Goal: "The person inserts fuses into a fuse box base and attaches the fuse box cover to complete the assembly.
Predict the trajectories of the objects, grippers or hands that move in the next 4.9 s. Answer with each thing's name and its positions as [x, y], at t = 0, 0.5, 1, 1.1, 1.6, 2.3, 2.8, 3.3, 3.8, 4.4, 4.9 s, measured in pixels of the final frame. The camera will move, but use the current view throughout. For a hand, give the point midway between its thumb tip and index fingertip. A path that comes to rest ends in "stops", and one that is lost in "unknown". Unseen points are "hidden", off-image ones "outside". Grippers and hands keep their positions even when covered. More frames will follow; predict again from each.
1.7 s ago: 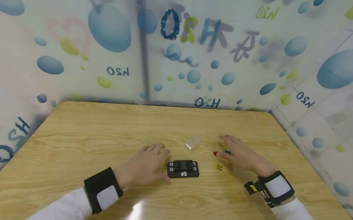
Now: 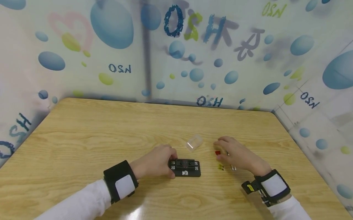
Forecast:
red blade fuse: [218, 153] [218, 154] [218, 153] [217, 153] [218, 152] [218, 146] [218, 143] [211, 137] [199, 133] [185, 144] [179, 158]
right hand: [213, 151] [212, 157] [214, 154] [214, 154] [215, 153] [215, 147] [214, 144] [208, 138] [196, 133] [183, 146] [179, 158]

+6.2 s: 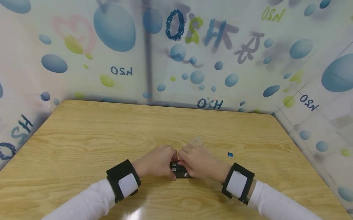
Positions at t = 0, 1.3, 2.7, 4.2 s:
right hand: [177, 163] [177, 165] [182, 166] [210, 136]

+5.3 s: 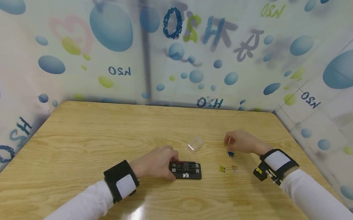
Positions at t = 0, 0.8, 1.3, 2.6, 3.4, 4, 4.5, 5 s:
blue blade fuse: [231, 154] [230, 153] [230, 155] [226, 146] [216, 135] hidden hidden hidden
right hand: [223, 147] [225, 155] [226, 156] [221, 149] [213, 138] [196, 145] [188, 159] [188, 164]

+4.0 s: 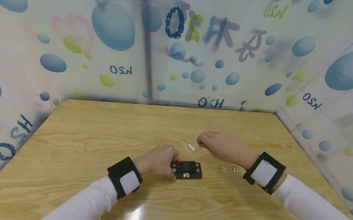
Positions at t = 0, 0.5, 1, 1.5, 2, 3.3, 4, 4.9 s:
right hand: [197, 145] [189, 159] [189, 164] [188, 165] [189, 163] [193, 164] stops

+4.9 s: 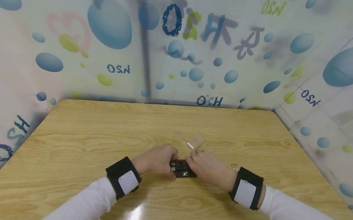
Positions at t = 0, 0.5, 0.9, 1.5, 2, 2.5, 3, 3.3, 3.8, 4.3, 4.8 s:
right hand: [190, 164] [191, 165] [195, 161] [206, 156] [214, 161] [222, 167] [225, 169] [228, 168] [230, 167] [230, 169] [229, 164]

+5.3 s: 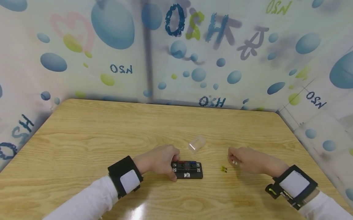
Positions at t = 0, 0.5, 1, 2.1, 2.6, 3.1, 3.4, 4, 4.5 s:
pale orange blade fuse: [234, 163] [227, 156] [220, 149] hidden hidden hidden hidden hidden hidden
right hand: [228, 160] [221, 157] [218, 150] [198, 149] [188, 154] [177, 163] [176, 168] [177, 170] [178, 171]

